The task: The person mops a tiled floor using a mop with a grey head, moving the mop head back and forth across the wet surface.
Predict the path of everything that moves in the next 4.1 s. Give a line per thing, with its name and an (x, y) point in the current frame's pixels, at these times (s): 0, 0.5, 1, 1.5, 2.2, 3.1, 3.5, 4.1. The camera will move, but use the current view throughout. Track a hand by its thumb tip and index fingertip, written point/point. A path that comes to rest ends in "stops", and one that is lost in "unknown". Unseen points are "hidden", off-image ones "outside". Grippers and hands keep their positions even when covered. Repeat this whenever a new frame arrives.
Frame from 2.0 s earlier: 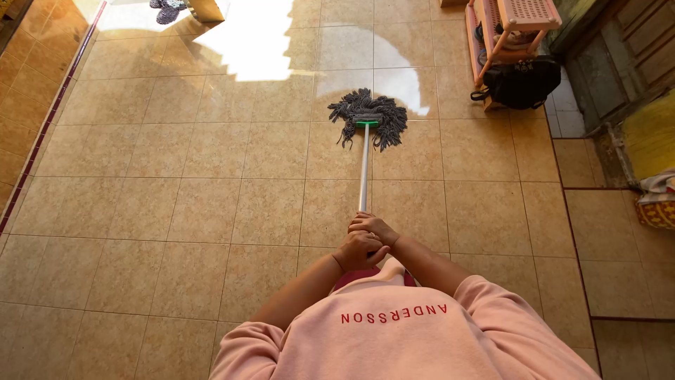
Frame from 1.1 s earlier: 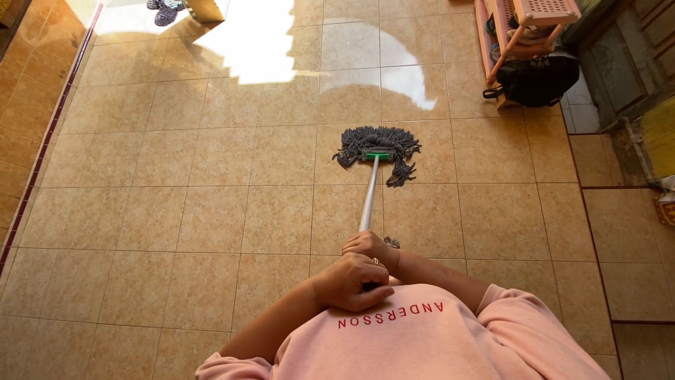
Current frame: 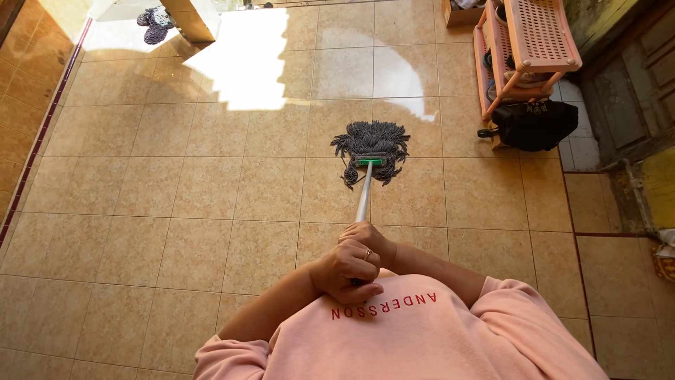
grey string mop with white handle: (370, 163) (369, 111) (365, 143) (362, 160) (362, 136) (315, 128) (316, 149) (297, 158)
left hand: (383, 289)/(356, 283) (370, 232)/(361, 238) (375, 252)/(365, 259) (372, 268)/(352, 265) (371, 244)/(356, 247) (362, 252)/(352, 255) (340, 268)/(322, 272) (269, 246)/(262, 254)
right hand: (343, 255)/(351, 249) (347, 224)/(344, 222) (341, 242)/(333, 232) (339, 241)/(347, 234) (346, 226)/(347, 223) (339, 235)/(336, 231) (314, 243)/(309, 238) (277, 232)/(287, 225)

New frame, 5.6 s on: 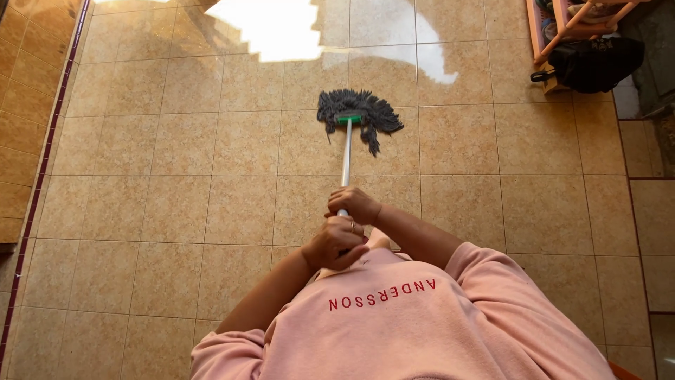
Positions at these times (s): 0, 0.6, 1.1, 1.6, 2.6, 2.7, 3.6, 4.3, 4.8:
grey string mop with white handle: (349, 120) (346, 113) (334, 75) outside (344, 3) (346, 14) (432, 161) (433, 66) (442, 95)
left hand: (368, 248)/(349, 253) (354, 258)/(328, 259) (333, 205)/(318, 208) (337, 124)/(325, 130) (353, 134)/(344, 139) (358, 151)/(348, 155) (410, 319)/(382, 300) (434, 198)/(424, 203) (427, 235)/(413, 241)
right hand: (326, 217)/(339, 214) (327, 225)/(332, 219) (307, 189)/(322, 184) (319, 124)/(321, 119) (329, 130)/(336, 128) (334, 143)/(341, 141) (368, 240)/(382, 234) (396, 178)/(405, 175) (389, 203)/(399, 201)

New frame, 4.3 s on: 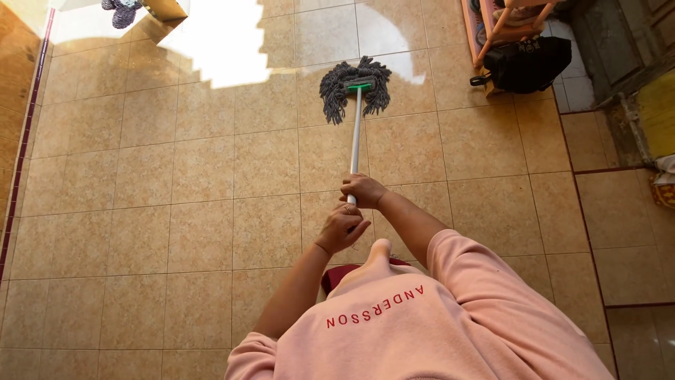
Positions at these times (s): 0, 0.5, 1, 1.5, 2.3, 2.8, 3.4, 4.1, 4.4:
grey string mop with white handle: (360, 88) (364, 119) (374, 182) (381, 123) (397, 178) (407, 121) (409, 49) (410, 165) (408, 153)
left hand: (368, 222)/(359, 227) (355, 264)/(342, 270) (350, 361)/(325, 343) (363, 265)/(350, 267) (372, 356)/(352, 340) (393, 264)/(375, 261) (408, 200)/(397, 199) (406, 342)/(374, 324) (408, 306)/(393, 300)
right hand: (342, 199)/(350, 195) (331, 228)/(340, 225) (321, 277)/(341, 272) (339, 222)/(351, 221) (344, 271)/(363, 268) (361, 212)/(374, 214) (384, 175)/(388, 170) (373, 276)/(374, 265) (372, 256)/(380, 252)

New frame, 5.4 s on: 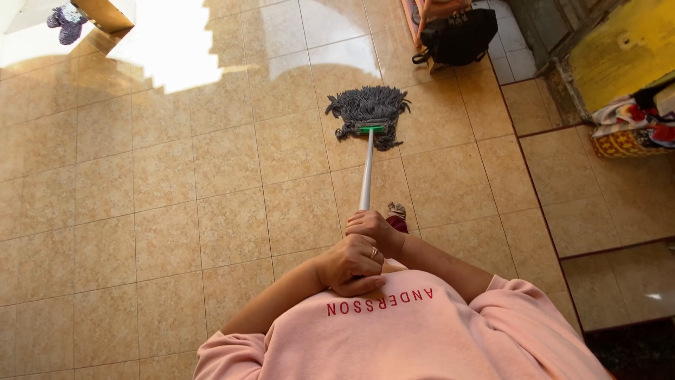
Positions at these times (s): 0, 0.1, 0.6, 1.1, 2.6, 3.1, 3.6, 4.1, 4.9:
grey string mop with white handle: (371, 130) (374, 128) (372, 40) (375, 19) outside outside outside outside outside
left hand: (383, 281)/(358, 278) (383, 283)/(362, 280) (390, 177)/(379, 180) (388, 141)/(363, 145) (352, 41)/(332, 46) outside/(350, 5) outside (371, 54)/(360, 65) (371, 88)/(361, 96)
right hand: (350, 245)/(352, 237) (350, 244)/(355, 237) (365, 168)/(361, 164) (359, 142)/(365, 135) (329, 68)/(337, 56) (342, 25)/(338, 21) (343, 11)/(336, 10) (348, 68)/(343, 64) (334, 95)/(347, 91)

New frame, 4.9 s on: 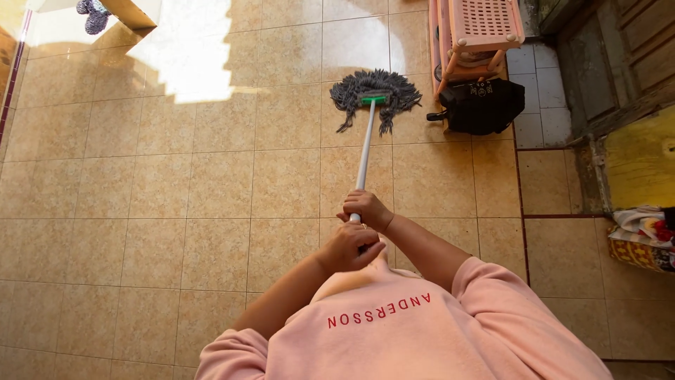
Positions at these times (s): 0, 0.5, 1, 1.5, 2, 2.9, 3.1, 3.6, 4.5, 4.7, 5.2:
grey string mop with white handle: (373, 100) (393, 85) (409, 150) (386, 109) (401, 226) (373, 192) (379, 239) (377, 234) (434, 343) (421, 316) (421, 349)
left hand: (380, 247)/(367, 252) (411, 221)/(397, 228) (460, 308)/(428, 300) (414, 234)/(404, 240) outside (399, 353)/(380, 360) outside outside outside outside outside
right hand: (339, 214)/(355, 213) (363, 204)/(370, 200) (381, 254)/(400, 245) (380, 221)/(380, 217) (402, 338)/(406, 323) (357, 305)/(366, 300) (359, 352)/(375, 343) (371, 332)/(391, 328) outside outside outside

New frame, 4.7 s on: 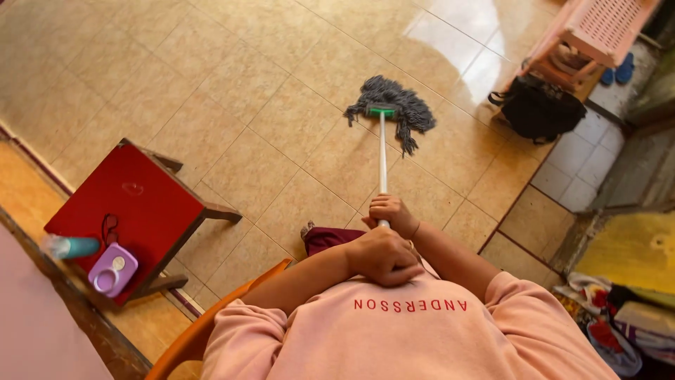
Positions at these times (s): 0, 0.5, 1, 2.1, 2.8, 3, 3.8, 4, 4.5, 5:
grey string mop with white handle: (382, 112) (366, 134) (364, 109) (380, 32) (371, 39) (383, 21) (373, 28) (346, 63) (321, 106) (357, 64)
left hand: (417, 273)/(403, 273) (410, 273)/(400, 279) (383, 241)/(372, 248) (331, 162)/(321, 165) (315, 162)/(300, 149) (343, 142)/(323, 134) (307, 159)/(295, 160) (266, 188)/(249, 185) (213, 248)/(209, 225) (295, 207)/(285, 200)
right hand: (364, 217)/(380, 219) (355, 232)/(370, 229) (348, 214)/(359, 212) (321, 140)/(326, 138) (305, 126)/(325, 133) (319, 114)/(340, 121) (298, 133)/(307, 135) (261, 149)/(276, 154) (237, 191)/(251, 193) (286, 170)/(295, 171)

